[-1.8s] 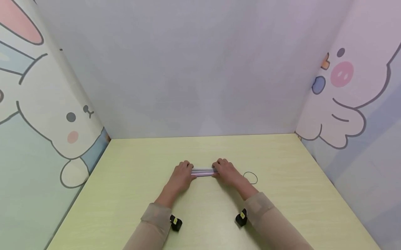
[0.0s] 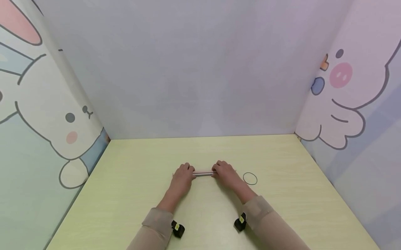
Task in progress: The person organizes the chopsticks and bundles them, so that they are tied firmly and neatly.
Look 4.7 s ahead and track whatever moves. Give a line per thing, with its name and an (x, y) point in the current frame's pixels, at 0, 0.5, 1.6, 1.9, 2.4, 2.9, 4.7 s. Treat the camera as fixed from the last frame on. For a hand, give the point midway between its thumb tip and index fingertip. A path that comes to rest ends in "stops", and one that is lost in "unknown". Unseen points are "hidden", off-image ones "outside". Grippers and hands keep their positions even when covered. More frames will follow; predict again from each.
left hand: (194, 176) (194, 176) (194, 178) (193, 178) (190, 178) (191, 176) (188, 170)
right hand: (213, 175) (213, 176) (213, 177) (213, 177) (214, 175) (215, 175) (221, 151)

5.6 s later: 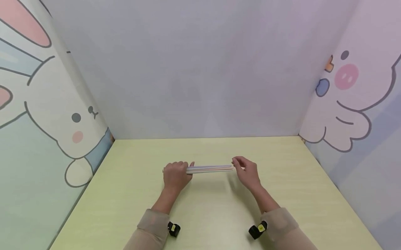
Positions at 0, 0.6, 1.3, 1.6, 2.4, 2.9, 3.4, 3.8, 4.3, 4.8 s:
thin dark elastic band: (252, 180) (252, 180) (251, 181) (252, 180) (251, 164) (247, 163) (239, 165) (231, 166) (226, 168) (227, 167)
right hand: (234, 162) (253, 178) (257, 176) (257, 176) (253, 167) (250, 162) (241, 163) (234, 167) (226, 181) (230, 176)

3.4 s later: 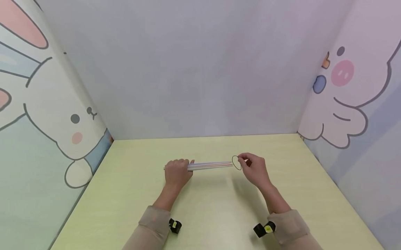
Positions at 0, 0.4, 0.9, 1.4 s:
thin dark elastic band: (237, 162) (229, 164) (224, 166) (225, 165)
right hand: (240, 160) (232, 165) (225, 179) (228, 174)

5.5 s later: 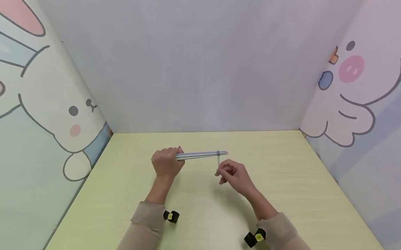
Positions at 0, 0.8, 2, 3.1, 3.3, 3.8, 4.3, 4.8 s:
bundle of pastel chopsticks: (190, 156) (190, 154) (194, 159) (195, 162) (197, 163) (196, 162) stops
thin dark elastic band: (218, 158) hidden (222, 157) (223, 162) (224, 164) (224, 162) stops
left hand: (174, 155) (174, 156) (179, 158) stops

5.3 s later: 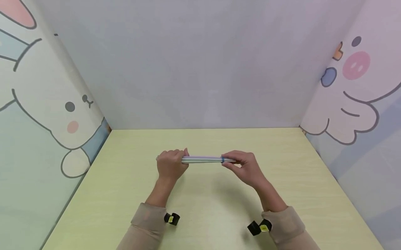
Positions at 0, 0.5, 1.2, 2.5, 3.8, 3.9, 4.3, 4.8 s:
thin dark elastic band: (222, 160) (221, 161) (223, 163) (220, 164) (211, 165) stops
left hand: (182, 157) (183, 157) (187, 158) (191, 158) (187, 159) (187, 159) (191, 159) (191, 159)
right hand: (223, 164) (222, 166) (221, 166) (219, 168) (215, 168) stops

